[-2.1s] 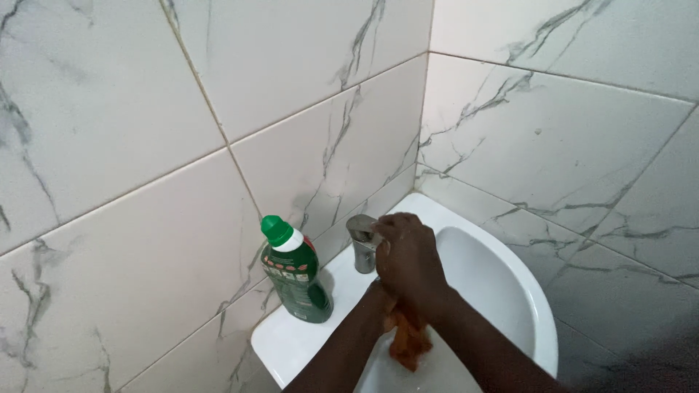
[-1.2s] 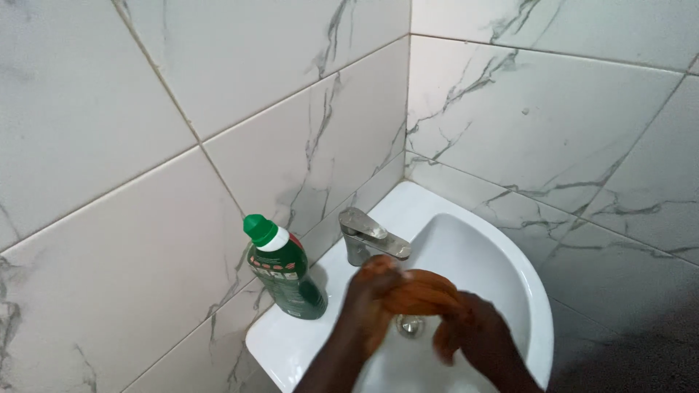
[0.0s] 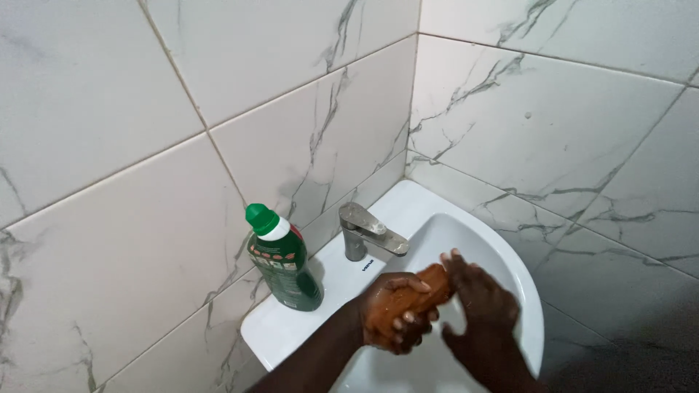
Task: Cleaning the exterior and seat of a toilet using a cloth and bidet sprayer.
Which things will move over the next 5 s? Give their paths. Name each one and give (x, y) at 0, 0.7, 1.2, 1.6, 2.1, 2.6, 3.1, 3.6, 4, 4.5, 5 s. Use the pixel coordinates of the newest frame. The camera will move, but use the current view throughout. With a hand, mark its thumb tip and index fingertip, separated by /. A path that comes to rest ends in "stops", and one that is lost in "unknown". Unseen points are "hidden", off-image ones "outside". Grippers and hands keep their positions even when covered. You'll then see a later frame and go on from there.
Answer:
orange cloth: (411, 302) (426, 323) (421, 314) (413, 333) (427, 327) (431, 329) (400, 343) (418, 340) (404, 329) (350, 322) (353, 322)
left hand: (421, 284)/(437, 309) (418, 343)/(416, 309) (435, 327)/(420, 331) (443, 331)/(439, 362) (433, 353)/(414, 333) (431, 347)/(422, 329) (427, 352)/(415, 359) (421, 363)/(409, 359) (405, 350)/(392, 325) (371, 344)/(353, 326) (374, 330)/(364, 329)
right hand: (439, 321)/(446, 258) (438, 339)/(443, 331) (442, 339)/(440, 282) (432, 321)/(431, 296) (434, 337)/(441, 328) (442, 342)/(450, 300) (421, 329)/(421, 313) (421, 348)/(431, 343) (415, 349)/(417, 323) (368, 222)/(359, 228) (403, 283)/(396, 286)

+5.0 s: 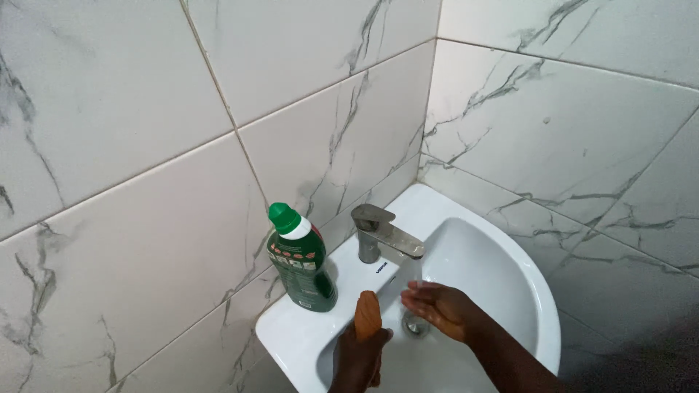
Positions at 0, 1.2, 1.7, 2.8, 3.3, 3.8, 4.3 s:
orange cloth: (368, 323) (363, 327) (365, 327) (374, 354) outside outside hidden
left hand: (390, 332)/(379, 330) (382, 328)/(373, 330) (383, 326)/(375, 328) (371, 332)/(383, 332) outside outside unknown
right hand: (418, 285)/(410, 288) (410, 275)/(413, 278) (425, 275)/(433, 294) (399, 317)/(408, 289) outside outside unknown

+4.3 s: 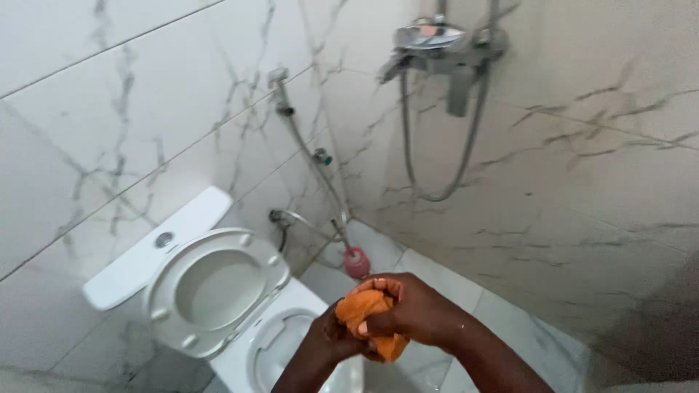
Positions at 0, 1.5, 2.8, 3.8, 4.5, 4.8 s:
orange cloth: (371, 320) (228, 240) (275, 247) (221, 232) (232, 236) (235, 258)
left hand: (369, 339)/(366, 297) (243, 246)/(230, 229) (212, 282)/(190, 261) (130, 262)/(142, 258) (171, 286)/(169, 270) (170, 274)/(169, 270)
right hand: (366, 328)/(352, 307) (217, 230)/(228, 227) (265, 181)/(279, 198) (266, 178)/(264, 181) (279, 208)/(276, 181) (268, 206)/(274, 204)

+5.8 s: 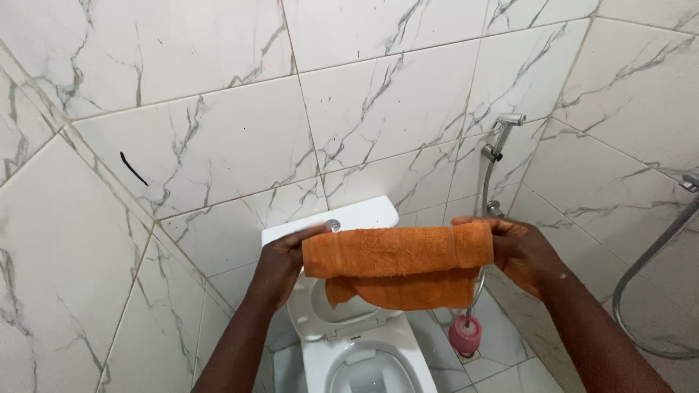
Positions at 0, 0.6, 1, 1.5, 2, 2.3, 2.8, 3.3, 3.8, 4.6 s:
orange cloth: (399, 262) (399, 276) (406, 308) (399, 265) (402, 264) (397, 283) (394, 259) (308, 246) (286, 228) (311, 217)
left hand: (316, 248)/(320, 224) (317, 237)/(331, 237) (337, 295)/(324, 294) (336, 261)/(335, 247) (319, 256)/(335, 248) (320, 263)/(347, 265) (374, 254)/(383, 265) (299, 244)/(298, 246) (299, 240)/(285, 225) (351, 224)/(340, 217)
right hand: (483, 234)/(471, 222) (491, 212)/(448, 234) (453, 254)/(445, 257) (466, 256)/(454, 240) (478, 241)/(458, 226) (475, 232)/(435, 256) (378, 291)/(373, 277) (432, 291)/(417, 296) (382, 280)/(378, 283) (377, 286)/(372, 288)

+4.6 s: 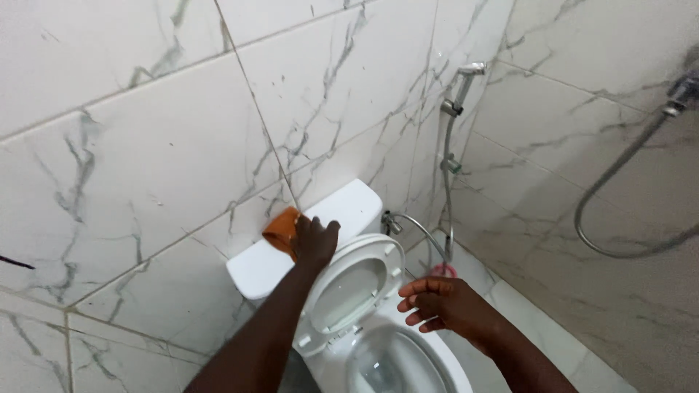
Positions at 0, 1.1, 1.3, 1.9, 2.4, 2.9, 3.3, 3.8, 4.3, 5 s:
orange cloth: (284, 230) (292, 241) (265, 248) (334, 209) (352, 193) (383, 183) (382, 168) (327, 211) (249, 278) (358, 186)
white toilet seat and lid: (349, 293) (349, 293) (349, 293) (354, 277) (356, 274) (355, 275) (356, 276) (352, 283) (370, 288) (365, 290)
left hand: (335, 224)/(315, 219) (214, 375)/(226, 368) (244, 362)/(249, 360) (335, 271)/(327, 257) (330, 267)/(330, 253) (329, 268)/(329, 255) (330, 269)/(330, 256) (343, 296)/(331, 265) (350, 323)/(350, 307) (348, 314)/(350, 292)
right hand: (415, 297)/(405, 298) (290, 254)/(288, 221) (275, 269)/(265, 245) (374, 204)/(372, 194) (353, 192)/(374, 190) (377, 187)/(384, 176) (376, 169)/(385, 161) (337, 229)/(341, 219) (272, 289)/(260, 279) (363, 207)/(365, 180)

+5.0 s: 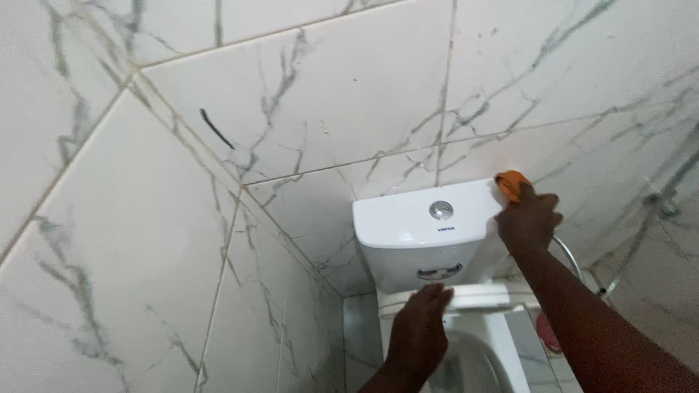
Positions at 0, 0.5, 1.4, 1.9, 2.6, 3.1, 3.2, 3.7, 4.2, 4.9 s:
orange cloth: (511, 187) (531, 199) (520, 231) (497, 271) (478, 247) (484, 247) (483, 253) (468, 278) (458, 287) (430, 268)
white toilet seat and lid: (464, 298) (464, 307) (490, 304) (490, 308) (478, 316) (477, 316) (476, 318) (477, 320) (474, 328) (470, 343)
left hand: (436, 311)/(448, 292) (434, 334)/(446, 298) (495, 324)/(479, 291) (496, 338)/(479, 302) (491, 352)/(480, 309) (492, 357)/(478, 315) (491, 357)/(478, 316) (486, 359)/(475, 324) (487, 377)/(475, 333) outside/(485, 359)
right hand: (504, 212)/(524, 184) (521, 206)/(546, 196) (525, 226)/(517, 216) (506, 257)/(503, 252) (488, 247)/(494, 247) (482, 234)/(483, 236) (481, 236)/(480, 238) (471, 309)/(462, 312) (427, 293)/(415, 300) (433, 258)/(416, 265)

